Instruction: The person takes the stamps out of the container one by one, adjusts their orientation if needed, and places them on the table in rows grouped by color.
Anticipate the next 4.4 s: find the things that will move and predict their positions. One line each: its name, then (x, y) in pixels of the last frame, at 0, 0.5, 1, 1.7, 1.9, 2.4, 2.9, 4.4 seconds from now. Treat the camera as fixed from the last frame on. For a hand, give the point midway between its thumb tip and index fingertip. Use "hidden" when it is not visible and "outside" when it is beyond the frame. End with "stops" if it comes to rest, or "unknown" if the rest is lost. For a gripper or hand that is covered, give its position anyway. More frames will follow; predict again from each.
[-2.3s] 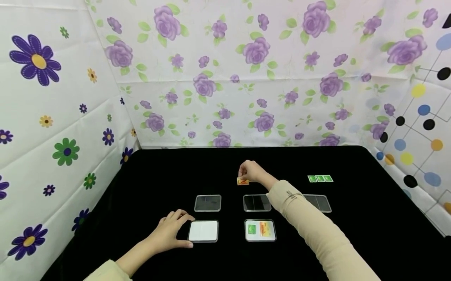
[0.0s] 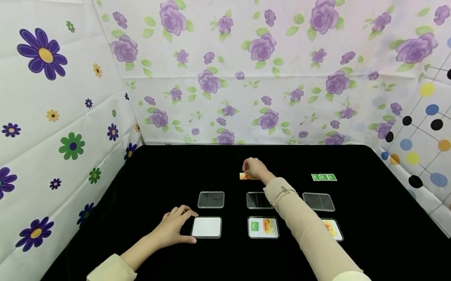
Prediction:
left hand: (196, 225) (196, 225) (196, 225) (200, 222) (204, 220) (222, 216) (237, 218) (248, 224)
right hand: (243, 170) (242, 170) (245, 171) (251, 175) (252, 177) (257, 180) (265, 185) (255, 217)

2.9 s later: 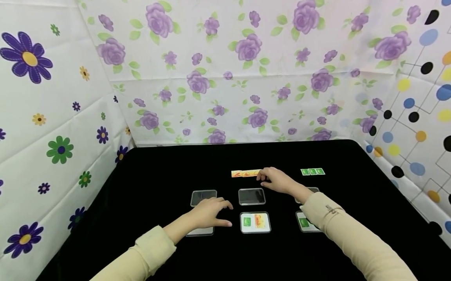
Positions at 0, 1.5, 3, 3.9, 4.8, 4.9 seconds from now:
left hand: (229, 215) (240, 220) stops
right hand: (256, 181) (246, 213) (242, 220) stops

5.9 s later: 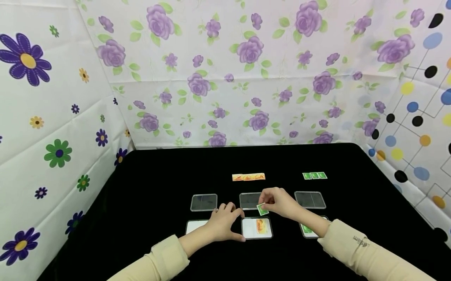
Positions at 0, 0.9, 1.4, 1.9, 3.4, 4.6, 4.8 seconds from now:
green stamp: (263, 209) (283, 193) (293, 184) (300, 178) stops
right hand: (257, 205) (278, 188) (289, 181) (294, 175) (294, 172) stops

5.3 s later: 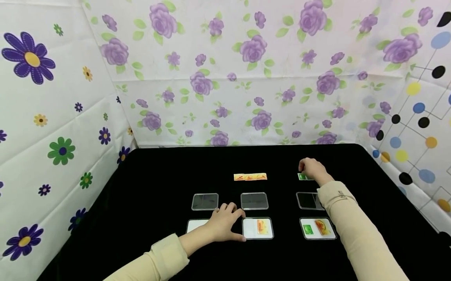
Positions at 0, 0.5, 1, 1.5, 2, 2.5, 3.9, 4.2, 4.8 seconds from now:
right hand: (297, 170) (301, 170) (298, 171) (295, 175) (291, 180) (287, 189) (264, 219) (262, 220) (261, 222)

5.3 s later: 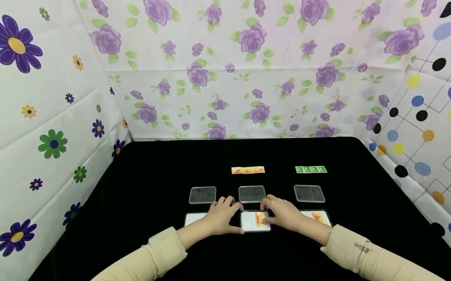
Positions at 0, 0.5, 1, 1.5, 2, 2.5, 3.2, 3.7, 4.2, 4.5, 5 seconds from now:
orange stamp: (260, 220) (260, 220) (260, 219) (260, 220) (262, 220) (263, 220) (269, 210) (272, 201) (274, 190) (275, 184) (275, 176)
right hand: (259, 216) (259, 216) (259, 215) (258, 214) (256, 211) (257, 211) (262, 204) (264, 195) (267, 186) (268, 180) (268, 171)

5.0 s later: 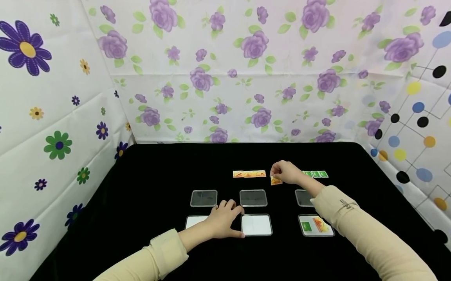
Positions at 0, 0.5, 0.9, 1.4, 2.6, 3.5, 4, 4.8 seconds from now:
orange stamp: (276, 180) (275, 176) (275, 175) (272, 174) stops

